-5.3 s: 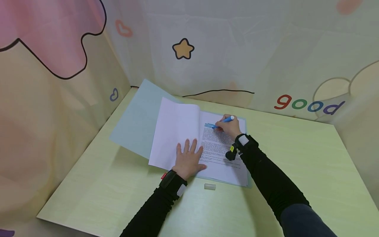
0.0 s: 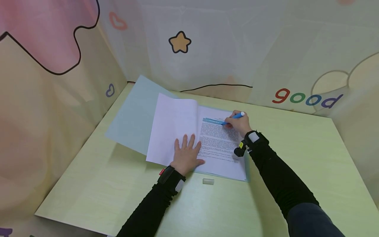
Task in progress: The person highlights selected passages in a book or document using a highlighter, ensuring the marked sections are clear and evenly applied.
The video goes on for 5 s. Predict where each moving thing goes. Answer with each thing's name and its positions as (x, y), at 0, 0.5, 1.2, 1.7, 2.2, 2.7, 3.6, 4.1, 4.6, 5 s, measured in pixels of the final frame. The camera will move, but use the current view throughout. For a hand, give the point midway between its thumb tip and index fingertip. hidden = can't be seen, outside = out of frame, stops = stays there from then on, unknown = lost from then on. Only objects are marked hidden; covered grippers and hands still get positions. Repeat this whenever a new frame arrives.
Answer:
blue highlighter: (234, 118) (235, 118) (236, 118) (237, 119) (238, 118) (239, 119) (259, 117) (266, 120) (271, 118) (260, 119)
white printed page: (221, 142) (221, 142) (221, 142) (221, 142) (221, 142) (221, 142) (221, 142) (221, 138) (209, 123) (176, 126)
right hand: (228, 120) (229, 120) (229, 120) (231, 120) (231, 120) (232, 121) (251, 114) (257, 116) (262, 114) (251, 115)

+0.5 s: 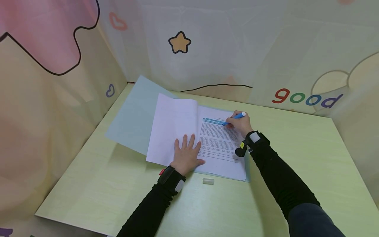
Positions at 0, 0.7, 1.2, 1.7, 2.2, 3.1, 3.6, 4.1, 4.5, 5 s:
blue highlighter: (235, 118) (236, 118) (237, 119) (238, 118) (239, 119) (259, 117) (265, 120) (271, 118) (259, 119) (230, 112)
white printed page: (221, 142) (221, 142) (221, 142) (221, 142) (221, 142) (221, 142) (221, 138) (209, 123) (176, 126) (173, 129)
right hand: (229, 120) (229, 120) (231, 120) (231, 120) (232, 121) (251, 114) (257, 116) (262, 114) (251, 115) (224, 110)

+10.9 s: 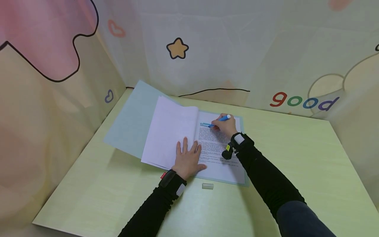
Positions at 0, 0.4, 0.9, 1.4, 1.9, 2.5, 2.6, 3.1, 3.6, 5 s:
blue highlighter: (220, 120) (221, 121) (222, 121) (223, 121) (224, 121) (225, 121) (225, 121) (226, 121) (228, 121) (230, 122)
right hand: (215, 122) (216, 123) (217, 122) (218, 123) (219, 123) (220, 123) (220, 123) (221, 123) (222, 123) (225, 123)

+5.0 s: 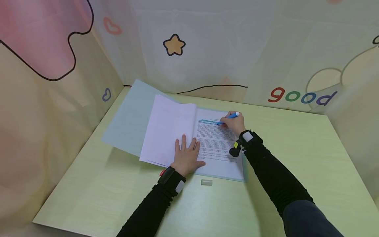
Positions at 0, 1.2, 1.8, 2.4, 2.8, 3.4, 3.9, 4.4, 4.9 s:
blue highlighter: (229, 118) (232, 118) (233, 119) (233, 119) (235, 119) (236, 119) (238, 119) stops
right hand: (224, 120) (226, 121) (227, 121) (228, 121) (230, 121) (230, 121) (231, 121) stops

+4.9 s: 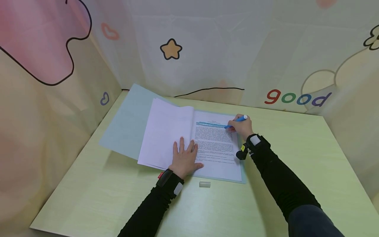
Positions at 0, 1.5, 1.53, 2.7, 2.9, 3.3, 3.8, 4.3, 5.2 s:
blue highlighter: (237, 121) (239, 121) (239, 121) (243, 122) (240, 120) (214, 118) (209, 121) stops
right hand: (231, 123) (233, 123) (233, 123) (236, 122) (233, 119) (210, 117) (205, 120) stops

